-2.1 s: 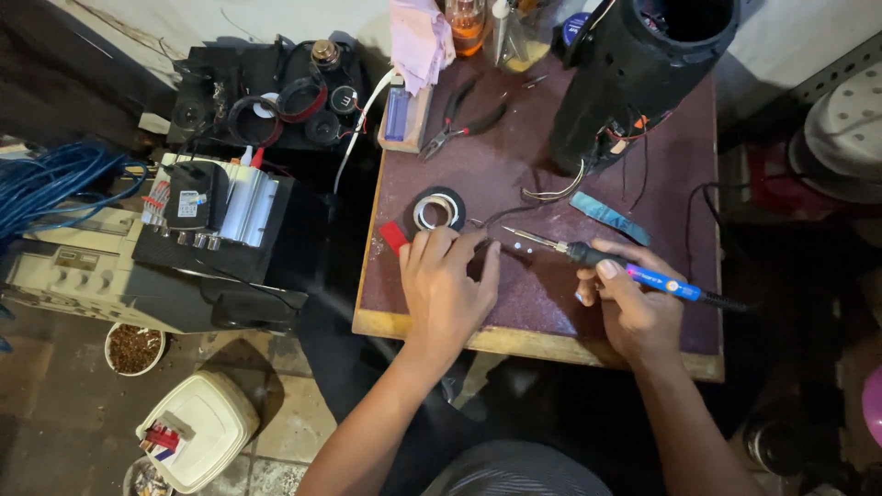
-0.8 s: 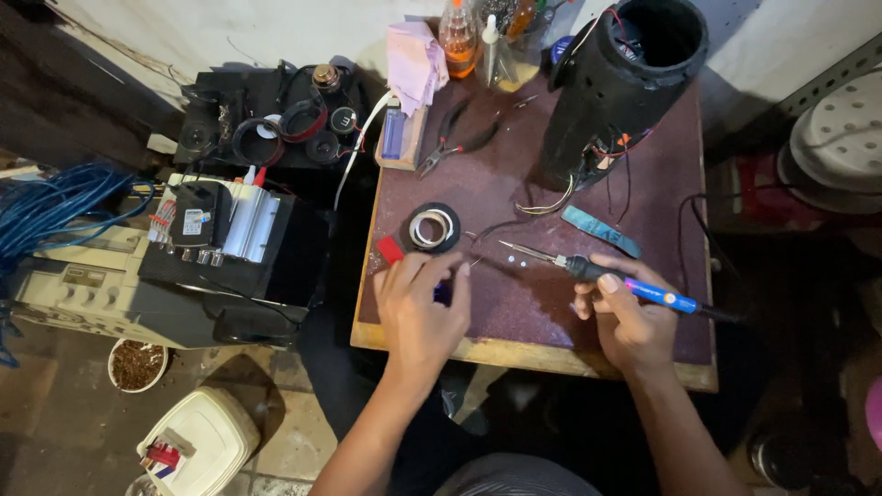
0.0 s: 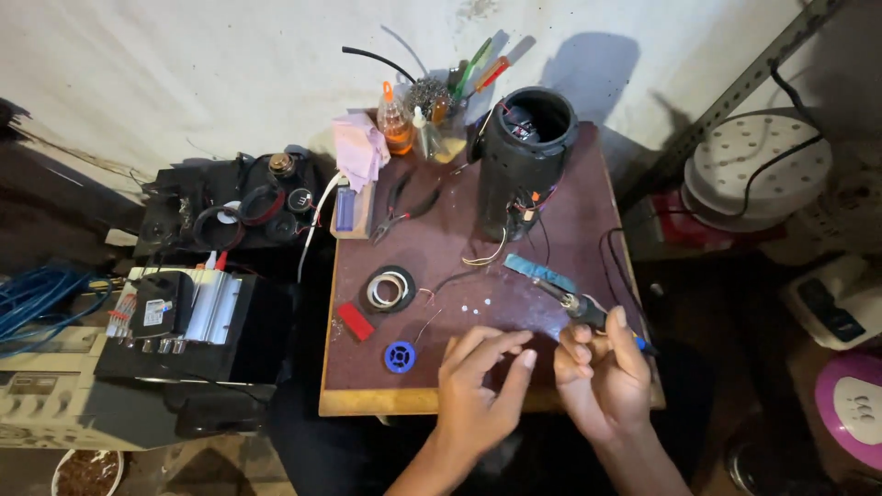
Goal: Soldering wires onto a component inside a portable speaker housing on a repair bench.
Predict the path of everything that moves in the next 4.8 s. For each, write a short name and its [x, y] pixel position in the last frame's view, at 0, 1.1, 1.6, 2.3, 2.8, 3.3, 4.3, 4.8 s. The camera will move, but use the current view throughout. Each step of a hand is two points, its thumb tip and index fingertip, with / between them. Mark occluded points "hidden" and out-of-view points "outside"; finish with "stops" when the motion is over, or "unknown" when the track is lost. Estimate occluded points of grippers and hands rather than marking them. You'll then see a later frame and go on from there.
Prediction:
blue-handled soldering iron: [593, 316] [479, 326] [521, 356] [526, 368] stops
green sandpaper strip: [537, 273] [537, 273] [530, 268] [525, 295] [507, 296] [528, 268] [524, 264] [533, 266]
left hand: [528, 354]/[532, 335] [482, 324]/[491, 310] [528, 357]/[535, 340] [544, 370]/[538, 361] [544, 373]/[539, 357] [528, 373]/[539, 342] [526, 372]/[545, 365] [541, 376]/[537, 368]
right hand: [616, 310]/[592, 346] [571, 394]/[575, 402] [537, 274]/[547, 267] [525, 289]/[546, 285] [504, 294]/[528, 293] [532, 262]/[561, 265] [525, 259]/[548, 263] [534, 264]/[568, 275]

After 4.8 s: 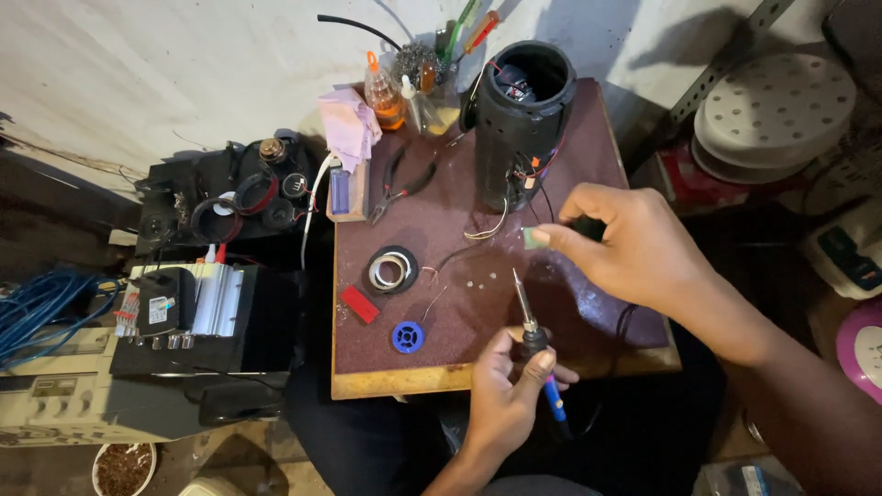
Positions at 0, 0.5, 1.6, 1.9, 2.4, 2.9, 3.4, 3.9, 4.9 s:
green sandpaper strip: [536, 237] [535, 240] [523, 243] [524, 238] [523, 243] [508, 278] [524, 236] [521, 237] [521, 249]
left hand: [551, 350]/[546, 341] [560, 358]/[527, 354] [547, 356]/[541, 343] [548, 358]/[549, 345] stops
right hand: [537, 235]/[574, 244] [537, 240]/[566, 239] [524, 240]/[553, 243] [521, 239]/[547, 238] [520, 244]/[549, 248] [506, 276]/[535, 271] [526, 237]/[548, 229] [518, 238]/[544, 235] [539, 246]/[534, 246]

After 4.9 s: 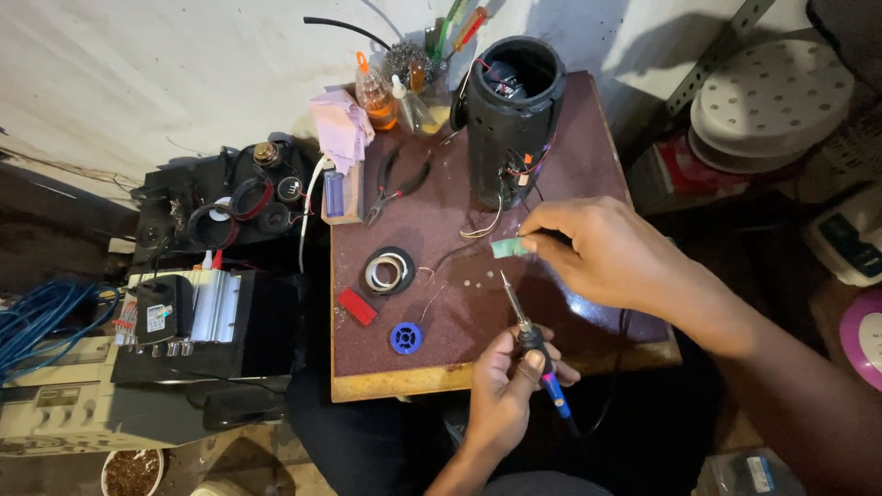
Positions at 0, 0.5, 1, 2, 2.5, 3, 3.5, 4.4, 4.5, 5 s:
blue-handled soldering iron: [535, 347] [532, 346] [533, 347] [527, 341] [517, 319] [619, 265] [661, 207] [720, 157] [718, 154] [722, 137]
green sandpaper strip: [513, 247] [506, 243] [506, 242] [529, 256] [567, 294] stops
left hand: [541, 352]/[551, 345] [538, 350]/[549, 342] [540, 350]/[548, 341] [535, 344]/[530, 336] [532, 321]/[521, 310] [650, 273]/[617, 256] [671, 254]/[620, 200] [525, 93]/outside [534, 127]/outside [566, 125]/outside
right hand: [531, 243]/[526, 243] [524, 251]/[506, 244] [523, 244]/[512, 244] [552, 262]/[537, 256] [610, 325]/[601, 332] [625, 316]/[607, 299] [706, 262]/[691, 215] [781, 192]/[780, 170] [772, 184]/[773, 167] [771, 169]/[783, 149]

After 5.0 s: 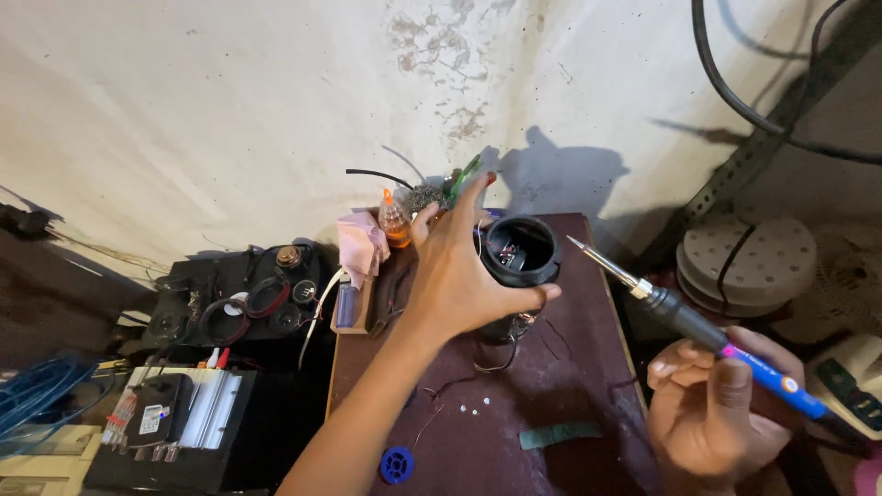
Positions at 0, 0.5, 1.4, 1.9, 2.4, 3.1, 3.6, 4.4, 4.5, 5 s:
blue-handled soldering iron: [689, 322] [691, 316] [695, 320] [695, 321] [690, 304] [561, 254] [558, 250] [715, 279] [711, 276] [689, 289]
thin white speaker wire: [480, 241] [480, 241] [488, 246] [484, 242] [501, 254] [531, 282] [528, 277] [515, 239] [506, 241] [498, 246]
left hand: [556, 294]/[489, 174] [554, 312]/[469, 188] [485, 246]/[491, 251] [471, 242]/[482, 242] [491, 251]/[489, 209] [520, 283]/[506, 236] [516, 281]/[498, 233] [491, 239]/[520, 211] [498, 237]/[508, 210] [489, 272]/[485, 260]
right hand: [731, 363]/[742, 339] [738, 353]/[748, 334] [724, 354]/[746, 336] [727, 355]/[749, 337] [719, 350]/[738, 326] [537, 294]/[561, 281] [545, 281]/[562, 280] [739, 323]/[759, 297] [728, 328]/[753, 295] [703, 334]/[723, 315]

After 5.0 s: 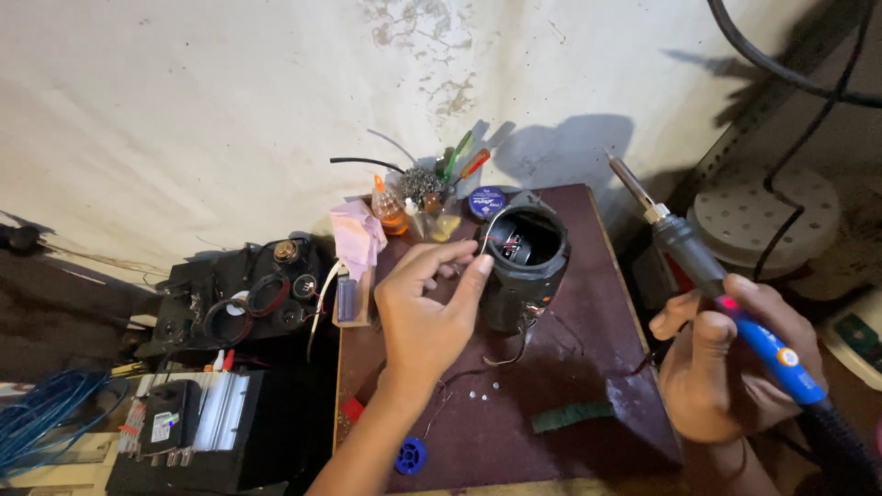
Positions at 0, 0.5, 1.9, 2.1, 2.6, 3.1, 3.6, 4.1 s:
blue-handled soldering iron: [699, 265] [697, 274] [707, 248] [703, 247] [695, 240] [690, 239] [713, 238] [704, 244]
thin white speaker wire: [489, 231] [480, 227] [474, 223] [473, 223] [479, 221] [488, 218] [492, 211] [511, 215]
left hand: [481, 260]/[477, 247] [476, 251]/[478, 245] [473, 239]/[468, 240] [470, 235]/[479, 231] [474, 235]/[484, 236] [473, 238]/[482, 244] [469, 227]/[475, 228] [487, 219]/[492, 217]
right hand: [715, 313]/[738, 289] [746, 305]/[750, 273] [784, 269]/[752, 236] [778, 270]/[751, 235] [762, 251]/[734, 237] [687, 254]/[715, 211] [704, 251]/[734, 222] [704, 251]/[715, 223]

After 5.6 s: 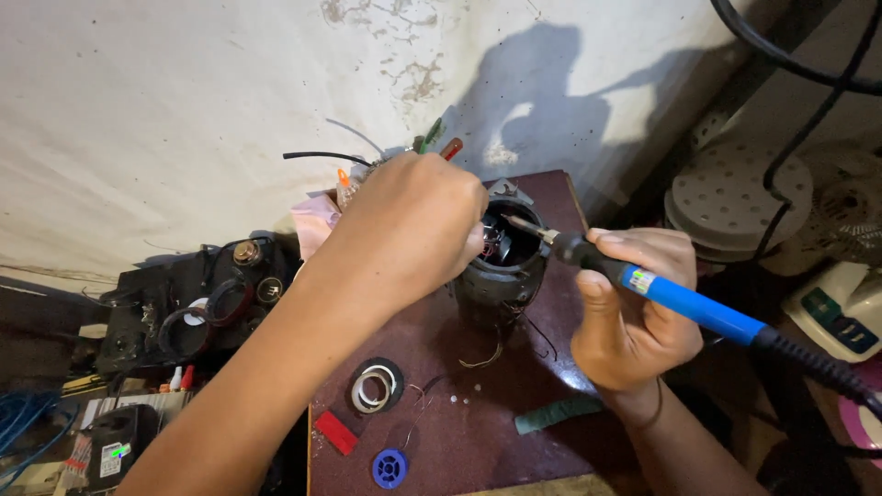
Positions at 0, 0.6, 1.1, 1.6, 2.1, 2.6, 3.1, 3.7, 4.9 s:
blue-handled soldering iron: [611, 269] [598, 277] [609, 272] [620, 270] [601, 273] [601, 278] [599, 276] [590, 277] [584, 278]
left hand: [446, 229]/[426, 241] [466, 234]/[438, 239] [462, 238]/[445, 248] [454, 243]/[438, 247] [459, 244]/[443, 251] [457, 242]/[443, 250] stops
right hand: [591, 270]/[600, 250] [572, 279]/[588, 256] [594, 279]/[603, 255] [610, 276]/[616, 255] [581, 277]/[588, 255] [581, 279]/[586, 261] [582, 279]/[586, 258] [572, 280]/[579, 265] [568, 284]/[578, 264]

